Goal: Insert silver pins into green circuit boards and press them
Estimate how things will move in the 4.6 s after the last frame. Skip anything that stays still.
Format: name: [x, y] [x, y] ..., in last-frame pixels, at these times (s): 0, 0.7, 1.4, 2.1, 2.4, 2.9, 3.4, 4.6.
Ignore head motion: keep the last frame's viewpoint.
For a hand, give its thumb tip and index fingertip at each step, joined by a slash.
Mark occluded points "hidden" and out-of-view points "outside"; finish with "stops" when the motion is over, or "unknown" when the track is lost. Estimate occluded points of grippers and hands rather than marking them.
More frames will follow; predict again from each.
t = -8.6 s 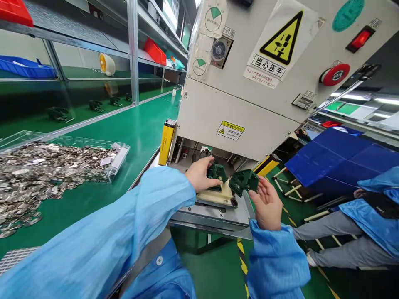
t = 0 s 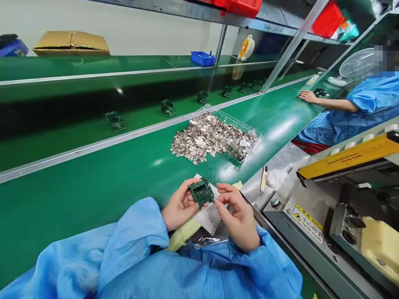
green circuit board: [201, 193] [204, 201] [201, 199] [201, 206] [201, 209] [204, 196] [221, 187] [221, 188]
left hand: [206, 206]/[202, 183] [205, 206]/[207, 190] [203, 202]/[202, 191] [205, 209]/[204, 196] [206, 212]/[204, 198] [210, 202]/[203, 188] [225, 193]/[219, 183] [223, 194]/[217, 180]
right hand: [218, 202]/[217, 205] [210, 201]/[210, 205] [204, 200]/[209, 201] [203, 207]/[210, 210] [202, 210]/[210, 213] [238, 213]/[230, 215] [231, 203]/[223, 207] [225, 217]/[220, 226]

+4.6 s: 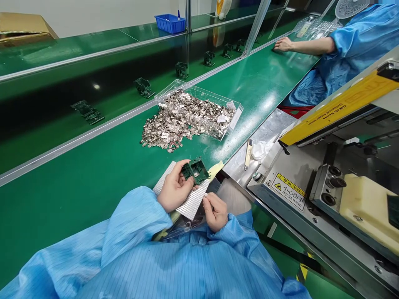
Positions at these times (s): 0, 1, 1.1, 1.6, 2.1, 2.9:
green circuit board: [394, 211] [394, 211] [394, 211] [394, 211] [394, 211] [302, 192]
green circuit board: [195, 172] [193, 173] [195, 173] [195, 176] [350, 285] outside
left hand: [197, 178]/[192, 164] [192, 179]/[191, 166] [192, 180]/[192, 166] [192, 181]/[192, 167] [255, 239]/[280, 197] [341, 226]/[337, 184]
right hand: [205, 199]/[202, 208] [199, 179]/[199, 178] [196, 176]/[196, 177] [202, 179]/[209, 163] outside/[346, 240] outside

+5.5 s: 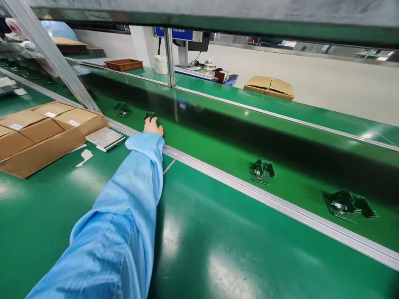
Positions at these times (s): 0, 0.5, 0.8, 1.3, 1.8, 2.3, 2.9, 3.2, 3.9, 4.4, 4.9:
green circuit board: [151, 117] [212, 174] [269, 260] [274, 275] outside outside hidden hidden hidden hidden hidden
left hand: [164, 124]/[161, 115] [214, 195]/[221, 177] outside/[280, 288] outside/[277, 232] outside unknown

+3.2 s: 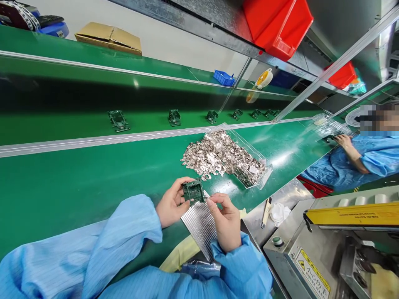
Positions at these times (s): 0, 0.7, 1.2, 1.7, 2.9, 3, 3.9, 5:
green circuit board: [193, 192] [197, 198] [193, 197] [193, 202] [223, 214] stops
sheet of silver pins: [203, 226] [203, 226] [203, 226] [203, 226] [221, 239] [221, 239] [216, 235] [213, 234]
left hand: [196, 203]/[193, 182] [197, 205]/[197, 188] [197, 203]/[194, 188] [198, 206]/[194, 193] [228, 221]/[220, 205] [227, 221]/[220, 205] [228, 223]/[221, 206] [228, 219]/[220, 205]
right hand: [208, 201]/[208, 203] [198, 200]/[198, 204] [198, 201]/[201, 201] [199, 203]/[207, 209] [224, 238]/[216, 243] [224, 238]/[217, 244] [226, 240]/[220, 247] [224, 244]/[217, 246]

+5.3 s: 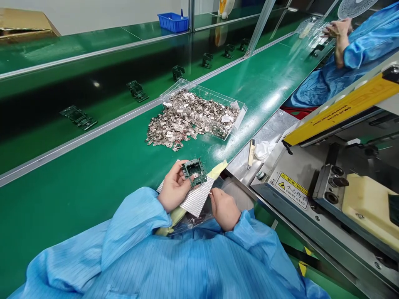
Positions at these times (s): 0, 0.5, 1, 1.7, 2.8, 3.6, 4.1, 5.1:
green circuit board: [194, 172] [194, 173] [193, 174] [196, 177] [196, 177] [195, 173] [194, 172] [199, 187]
left hand: [198, 176]/[191, 166] [197, 177]/[191, 166] [197, 178]/[191, 166] [197, 181]/[193, 168] [195, 180]/[193, 167] [194, 177]/[190, 165] [194, 177]/[191, 165] [199, 189]/[200, 175]
right hand: [211, 195]/[209, 199] [214, 194]/[208, 193] [214, 196]/[211, 193] [210, 183]/[210, 186] [202, 180]/[197, 181] [199, 176]/[196, 177] [197, 176]/[200, 173] [204, 204]/[209, 169]

